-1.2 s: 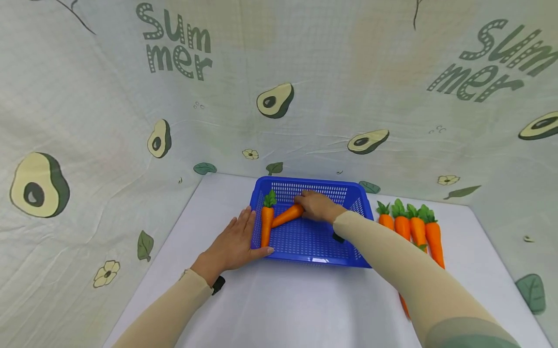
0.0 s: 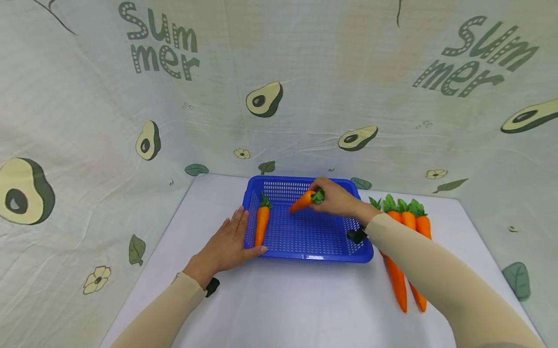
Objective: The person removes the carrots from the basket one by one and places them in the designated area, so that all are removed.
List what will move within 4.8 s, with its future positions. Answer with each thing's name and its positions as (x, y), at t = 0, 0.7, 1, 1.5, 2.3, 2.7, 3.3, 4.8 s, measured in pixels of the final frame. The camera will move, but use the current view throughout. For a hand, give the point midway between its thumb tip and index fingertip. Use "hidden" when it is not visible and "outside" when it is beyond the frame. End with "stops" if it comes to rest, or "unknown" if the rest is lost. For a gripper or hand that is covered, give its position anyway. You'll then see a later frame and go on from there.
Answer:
orange toy carrot: (304, 201) (327, 198) (332, 200) (353, 197) (407, 217) (436, 244) (443, 276) (434, 260)
right hand: (313, 202) (328, 193) (332, 191) (351, 186) (405, 208) (431, 236) (439, 266) (427, 234)

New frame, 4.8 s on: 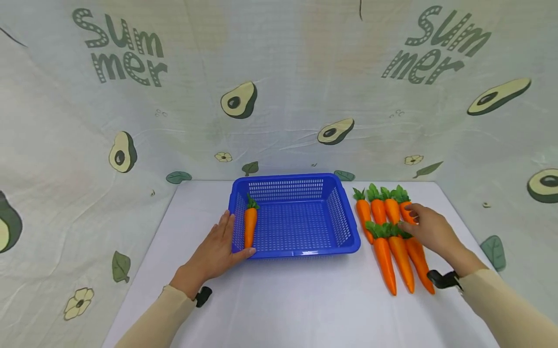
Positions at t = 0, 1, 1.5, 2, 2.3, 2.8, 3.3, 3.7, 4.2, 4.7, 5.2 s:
orange toy carrot: (250, 222) (250, 222) (248, 223) (252, 225) (258, 226) (263, 216) (277, 199) (289, 195) (301, 196) (310, 202) (322, 203)
right hand: (407, 219) (271, 198) (250, 214) (254, 214) (261, 216) (271, 212) (284, 197) (294, 195) (300, 188) (310, 190) (323, 191)

